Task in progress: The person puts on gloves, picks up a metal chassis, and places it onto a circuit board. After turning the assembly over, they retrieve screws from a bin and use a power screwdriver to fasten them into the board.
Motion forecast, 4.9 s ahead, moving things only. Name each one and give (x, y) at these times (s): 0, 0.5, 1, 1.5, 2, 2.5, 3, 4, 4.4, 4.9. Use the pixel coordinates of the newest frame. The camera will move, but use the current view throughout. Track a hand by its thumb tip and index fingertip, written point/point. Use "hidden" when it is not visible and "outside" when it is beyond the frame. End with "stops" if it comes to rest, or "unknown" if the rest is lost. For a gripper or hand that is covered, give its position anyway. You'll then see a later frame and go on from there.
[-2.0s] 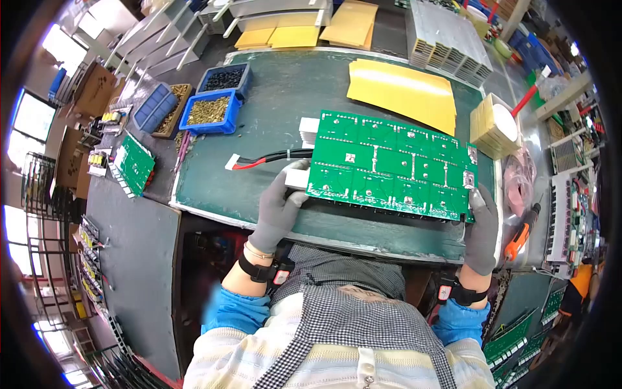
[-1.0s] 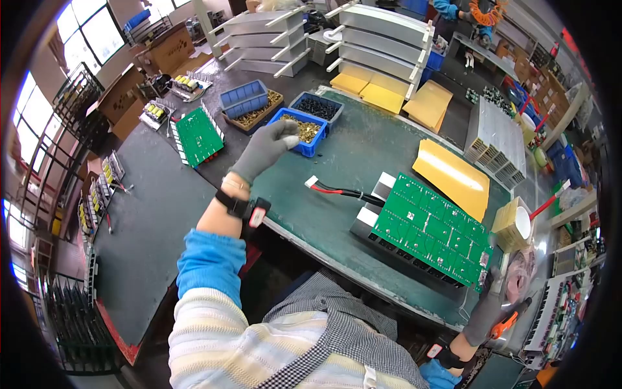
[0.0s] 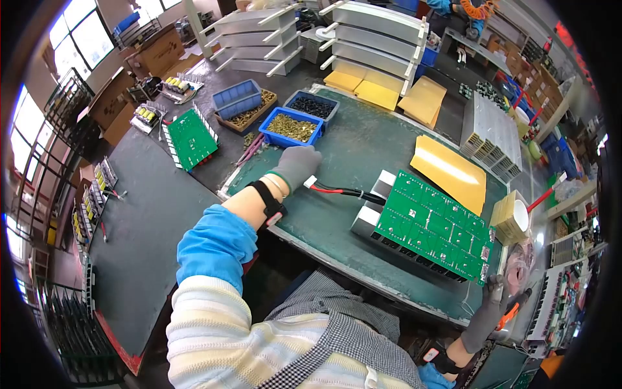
left hand: (311, 164)/(312, 162) (307, 134)/(316, 126) (319, 148)/(327, 142) (318, 150)/(322, 147) (320, 150)/(321, 147) (326, 131)/(326, 126) (328, 125)/(331, 111) (332, 128)/(333, 121) (317, 108)/(313, 102) (297, 133)/(297, 128)
right hand: (502, 286)/(499, 276) (506, 286)/(504, 275) (508, 288)/(507, 278) (511, 293)/(509, 284) (509, 291)/(506, 283) (507, 288)/(504, 280) (505, 292)/(503, 284) (502, 288)/(500, 280) (503, 288)/(501, 279) (507, 294)/(509, 288)

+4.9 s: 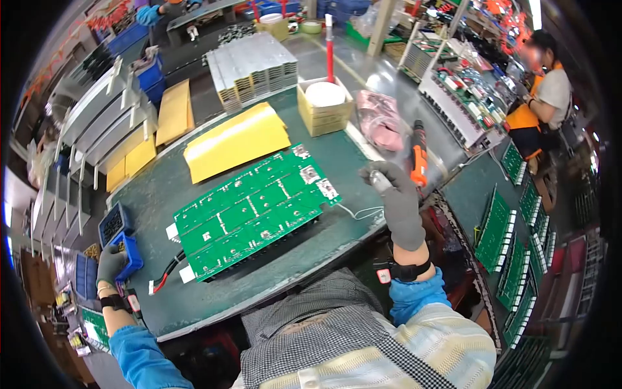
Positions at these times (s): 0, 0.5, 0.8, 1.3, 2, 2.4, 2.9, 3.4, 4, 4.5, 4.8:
orange and black power screwdriver: (419, 157) (419, 157) (419, 157) (419, 157) (419, 157) (419, 157) (419, 157) (416, 169) (521, 329) outside outside
left hand: (125, 255)/(123, 251) (127, 258)/(124, 245) (127, 257)/(124, 246) (118, 250)/(119, 245) (110, 247)/(112, 243) (112, 248)/(114, 245) (110, 246)/(110, 245) (111, 246)/(109, 245) (110, 244)/(107, 238) (95, 292)/(97, 288) (174, 297)/(195, 297)
right hand: (375, 178)/(370, 170) (435, 140)/(429, 129) (422, 136)/(416, 123) (429, 151)/(420, 132) (436, 150)/(431, 137) (429, 154)/(422, 141) (434, 157)/(430, 144) (419, 157)/(413, 147) (477, 309)/(541, 192) outside/(574, 245) unknown

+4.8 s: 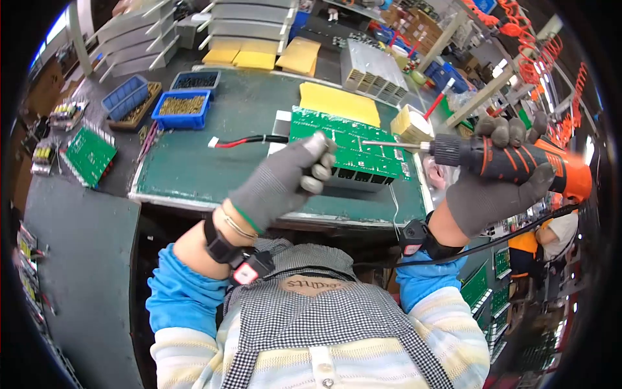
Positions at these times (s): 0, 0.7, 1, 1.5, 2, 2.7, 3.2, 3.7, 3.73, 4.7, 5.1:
orange and black power screwdriver: (511, 162) (504, 177) (494, 165) (491, 148) (480, 140) (461, 102) (473, 133) (470, 144) (469, 144) (454, 123) (432, 92)
handful of brass screws: hidden hidden hidden hidden hidden hidden (357, 153) (355, 166) (355, 166) (323, 138) (310, 127)
left hand: (318, 134)/(330, 148) (383, 154)/(383, 167) (383, 149)/(384, 158) (364, 151)/(359, 139) (348, 173)/(349, 148) (341, 171)/(346, 150) (373, 180)/(374, 147) (360, 174)/(364, 169) (359, 173)/(362, 170) (315, 119)/(317, 112) (311, 105)/(318, 111)
right hand: (552, 181)/(539, 115) (525, 180)/(517, 146) (513, 166)/(501, 142) (500, 145)/(500, 126) (485, 137)/(487, 123) (455, 113)/(447, 112) (515, 150)/(493, 102) (509, 158)/(493, 109) (509, 158)/(493, 109) (463, 121)/(459, 102) (424, 103)/(419, 101)

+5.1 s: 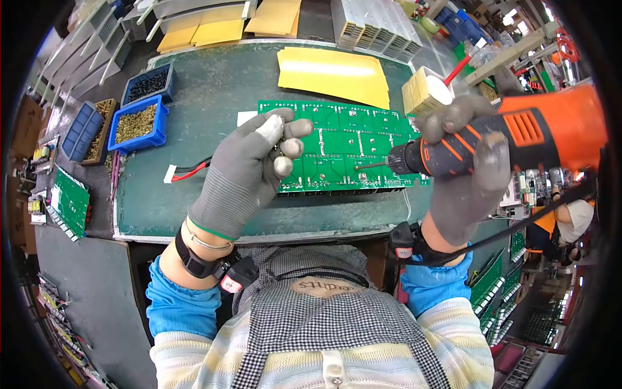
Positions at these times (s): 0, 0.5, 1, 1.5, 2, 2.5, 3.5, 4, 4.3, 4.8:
orange and black power screwdriver: (503, 138) (497, 100) (531, 225) (517, 205) (458, 153) (350, 116) (481, 151) (523, 195) (516, 189) (510, 184)
handful of brass screws: (278, 149) (313, 175) (349, 202) hidden hidden hidden hidden hidden (343, 191) (360, 189)
left hand: (272, 116)/(289, 115) (294, 134)/(305, 125) (350, 215)/(354, 192) (333, 211)/(333, 191) (227, 182)/(219, 148) (192, 157)/(202, 139) (226, 160)/(245, 151) (343, 161)/(351, 158) (350, 146)/(365, 155) (362, 155)/(380, 162)
right hand: (475, 133)/(464, 120) (504, 120)/(453, 86) (568, 256)/(567, 163) (555, 210)/(522, 163) (491, 148)/(477, 60) (395, 172)/(312, 108) (598, 222)/(536, 35) (554, 201)/(541, 154) (542, 194)/(531, 172) (534, 187)/(523, 159)

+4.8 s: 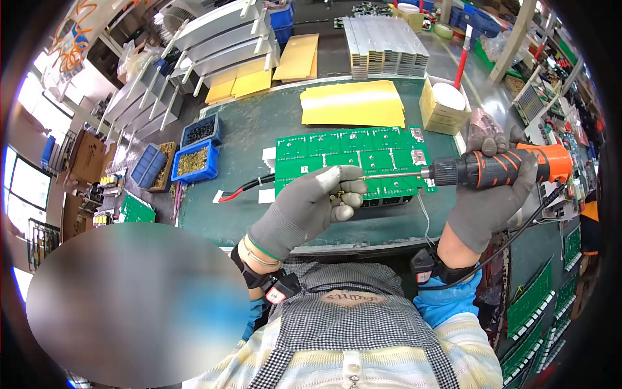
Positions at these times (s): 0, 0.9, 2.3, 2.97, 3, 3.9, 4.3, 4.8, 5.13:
green circuit board with metal heat sinks: (351, 163) (351, 163) (351, 163) (351, 163) (351, 163) (351, 163) (351, 171) (349, 181) (350, 180)
orange and black power screwdriver: (503, 167) (480, 169) (549, 205) (540, 201) (540, 198) (514, 165) (473, 178) (456, 165) (457, 163)
left hand: (331, 167)/(358, 173) (167, 270)/(165, 269) (375, 146)/(384, 166) (365, 147)/(373, 162) (364, 147)/(372, 162) (288, 136)/(300, 131) (274, 194)/(279, 132) (273, 186)/(289, 134) (277, 184)/(290, 133)
right hand: (532, 162)/(514, 134) (507, 160)/(475, 147) (571, 222)/(567, 165) (558, 207)/(533, 172) (557, 205)/(532, 171) (546, 169)/(523, 145) (503, 174)/(479, 159) (487, 155)/(457, 142) (487, 152)/(459, 140)

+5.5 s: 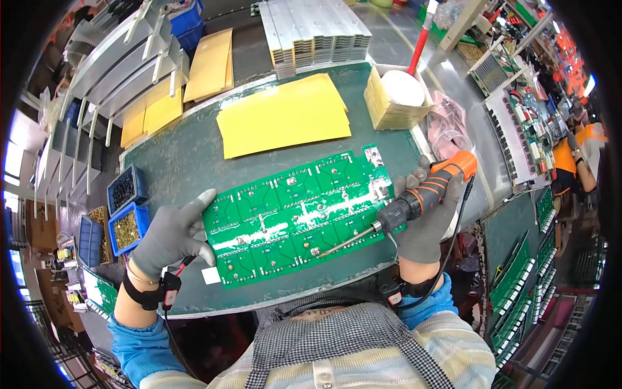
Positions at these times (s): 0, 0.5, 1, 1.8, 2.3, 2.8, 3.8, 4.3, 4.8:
orange and black power screwdriver: (428, 193) (429, 190) (432, 192) (432, 191) (434, 192) (452, 196) (531, 162) (519, 171) (457, 46)
right hand: (465, 179)/(428, 162) (464, 177)/(431, 167) (467, 181)/(434, 168) (464, 180)/(435, 168) (466, 183)/(435, 169) (483, 189)/(457, 172) (501, 157)/(489, 123) (437, 234)/(453, 92) (414, 80)/(405, 68)

